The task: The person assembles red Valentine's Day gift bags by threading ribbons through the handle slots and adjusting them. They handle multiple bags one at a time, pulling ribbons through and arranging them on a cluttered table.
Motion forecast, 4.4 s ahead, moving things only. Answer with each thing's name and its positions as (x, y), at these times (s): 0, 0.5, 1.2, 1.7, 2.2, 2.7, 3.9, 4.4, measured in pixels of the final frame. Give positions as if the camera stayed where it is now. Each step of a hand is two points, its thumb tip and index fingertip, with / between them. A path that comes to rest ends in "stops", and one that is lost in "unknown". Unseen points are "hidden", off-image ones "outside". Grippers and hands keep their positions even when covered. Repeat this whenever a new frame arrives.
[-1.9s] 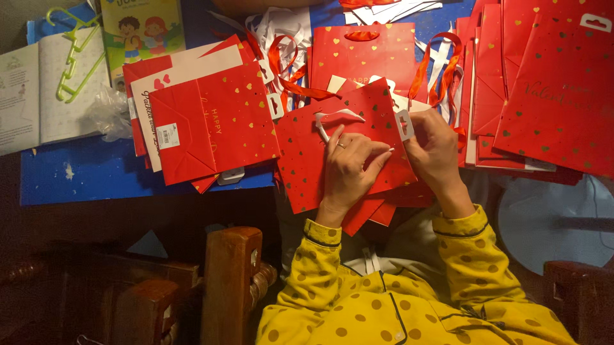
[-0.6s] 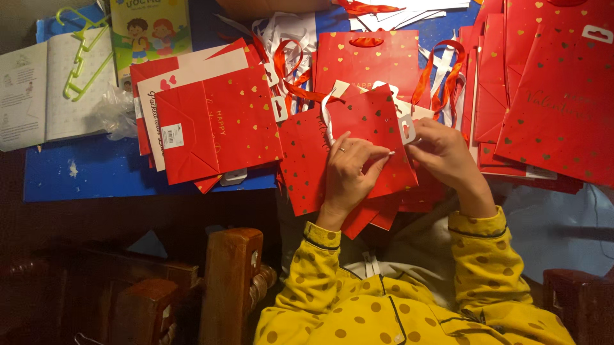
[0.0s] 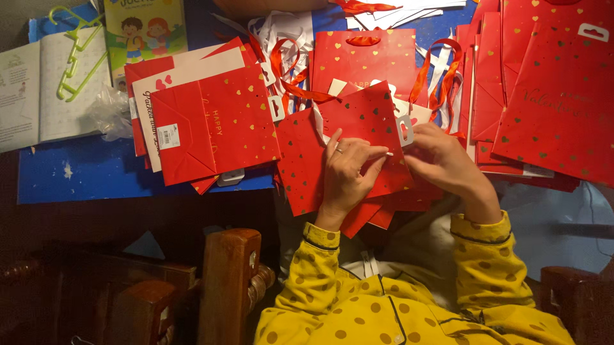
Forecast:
white ribbon handle: (319, 120) (322, 131) (329, 136) (392, 155) stops
right hand: (408, 159)/(399, 141) (410, 152)/(404, 130) (409, 140)/(406, 122) (414, 134)/(407, 130) (406, 157)/(400, 130) (417, 149)/(405, 133) (408, 159)/(398, 139) (405, 158)/(401, 147)

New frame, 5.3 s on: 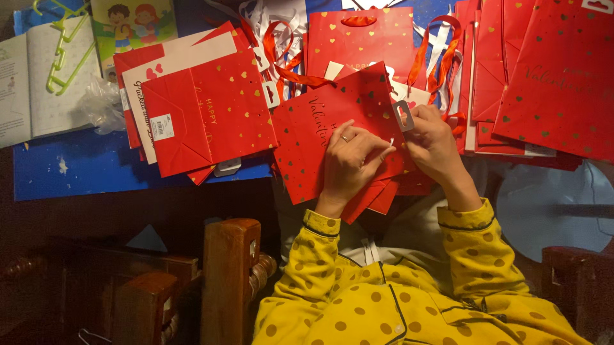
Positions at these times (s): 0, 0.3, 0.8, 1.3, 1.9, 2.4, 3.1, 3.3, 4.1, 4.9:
red Valentine gift bag with gold hearts: (338, 132) (338, 133) (341, 133) (339, 130) (343, 147) (332, 137) stops
white ribbon handle: (391, 142) (411, 121) (447, 83) (495, 50) (496, 45) stops
white ribbon handle: hidden hidden hidden hidden hidden (388, 128) (378, 126) (370, 129) (363, 136) (348, 135)
left hand: (392, 149)/(383, 145) (391, 146)/(385, 141) (390, 145)/(383, 142) (389, 146)/(381, 144) (384, 215)/(373, 224) (394, 139)/(379, 130) (393, 136)/(378, 127) (383, 118)/(375, 113) (378, 127)/(368, 124) (370, 133)/(350, 108)
right hand: (404, 139)/(398, 125) (407, 139)/(398, 128) (447, 88)/(445, 70) (405, 111)/(409, 98) (445, 151)/(445, 146) (418, 126)/(403, 116) (401, 136)/(402, 111) (403, 137)/(402, 115) (378, 130)/(382, 124) (383, 124)/(379, 121)

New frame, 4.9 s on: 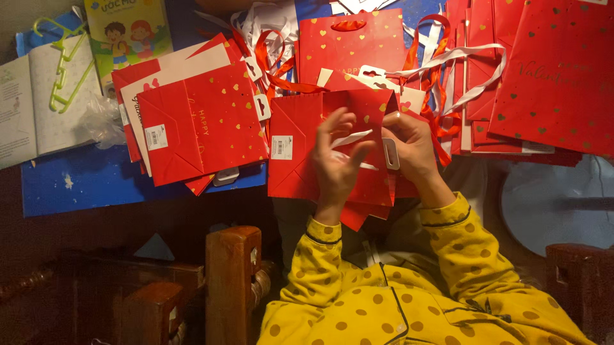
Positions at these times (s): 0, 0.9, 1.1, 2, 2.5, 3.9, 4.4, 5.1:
red Valentine gift bag with gold hearts: (326, 145) (326, 146) (324, 145) (326, 146) (325, 146) (327, 133) stops
white ribbon handle: (343, 144) (348, 147) (328, 147) (345, 158) (351, 163) (323, 99) (321, 98) (327, 104)
left hand: (364, 141)/(344, 117) (362, 136)/(357, 131) (346, 136)/(342, 131) (368, 136)/(363, 132) (366, 136)/(361, 131) (378, 141)/(369, 142) (375, 143)/(363, 145) (378, 145)/(366, 149)
right hand: (378, 130)/(374, 127) (377, 133)/(377, 128) (375, 135)/(375, 130) (378, 137)/(380, 131) (377, 137)/(379, 132) (384, 168)/(382, 142) (379, 151)/(378, 142) (383, 155)/(383, 141)

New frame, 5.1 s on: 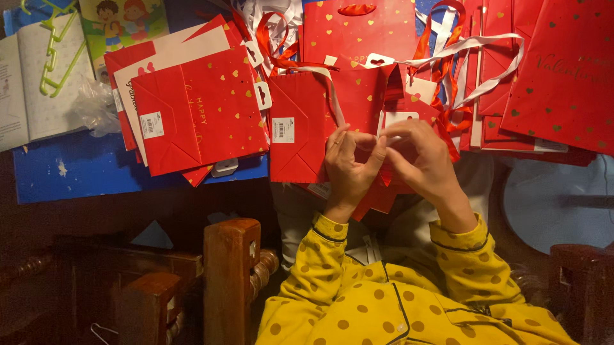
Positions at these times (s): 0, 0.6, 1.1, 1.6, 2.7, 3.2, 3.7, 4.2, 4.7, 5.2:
white ribbon handle: (332, 94) (340, 90) (339, 113) (340, 116) (344, 125) (357, 131) (370, 137) (384, 144) stops
left hand: (383, 139)/(370, 143) (385, 138)/(372, 142) (387, 139)/(374, 142) (388, 139)/(374, 143) (388, 139)/(374, 142) (388, 137)/(375, 141) (389, 138)/(376, 141) (392, 149)/(385, 133) (383, 146)/(377, 145) (386, 148)/(382, 145)
right hand: (388, 149)/(389, 135) (389, 148)/(388, 133) (406, 130)/(411, 120) (399, 136)/(400, 130) (392, 145)/(396, 139) (395, 146)/(396, 138) (394, 144)/(395, 136) (398, 143)/(400, 135) (398, 147)/(399, 136) (401, 149)/(394, 136)

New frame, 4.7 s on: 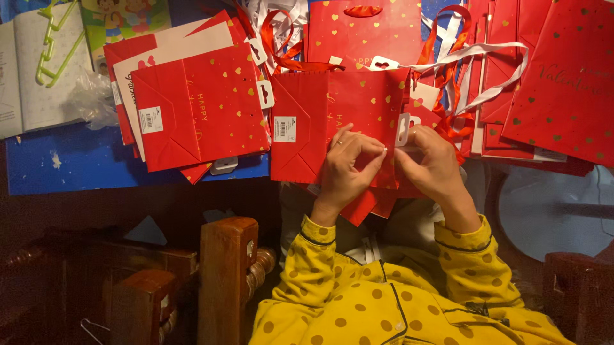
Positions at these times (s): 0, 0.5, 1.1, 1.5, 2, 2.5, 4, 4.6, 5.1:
red Valentine gift bag with gold hearts: (337, 126) (339, 126) (338, 126) (337, 121) (354, 122) (341, 121) (201, 104) stops
white ribbon handle: (385, 149) (389, 153) (405, 118) (416, 95) (466, 53) (440, 82) (448, 89) stops
red Valentine gift bag with gold hearts: hidden hidden hidden hidden hidden (386, 162) (336, 158) (335, 161) (341, 161)
left hand: (384, 152)/(378, 151) (387, 154)/(383, 151) (391, 153)/(386, 137) (405, 166)/(387, 124) (414, 166)/(390, 117) (381, 151)/(382, 131) (373, 155)/(364, 147) (356, 172)/(363, 155) (377, 141)/(366, 137)
right hand: (398, 153)/(400, 142) (401, 155)/(395, 142) (412, 138)/(413, 135) (424, 102)/(426, 106) (502, 48)/(513, 39) (450, 130)/(486, 89) (413, 125)/(416, 108) (386, 127)/(388, 104) (388, 139)/(385, 125)

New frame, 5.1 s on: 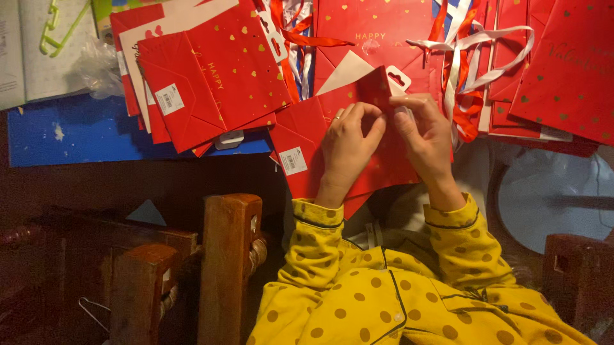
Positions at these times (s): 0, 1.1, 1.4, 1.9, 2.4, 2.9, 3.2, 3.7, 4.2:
red ribbon handle: hidden (363, 132) (361, 128) (371, 126) (368, 115) (372, 120) (365, 120) (361, 115) (371, 119)
left hand: (384, 118)/(373, 114) (362, 138)/(355, 138) (358, 135)/(353, 135) (365, 135)/(358, 132) (362, 120)/(358, 119) (375, 119)/(369, 116) (358, 115)/(353, 114) (356, 113)/(352, 115) (375, 119)/(368, 116)
right hand: (395, 115)/(392, 101) (375, 120)/(375, 109) (384, 121)/(379, 111) (389, 120)/(386, 115) (392, 121)/(384, 111) (391, 119)/(387, 111) (397, 115)/(389, 107) (390, 121)/(383, 109) (391, 120)/(385, 108)

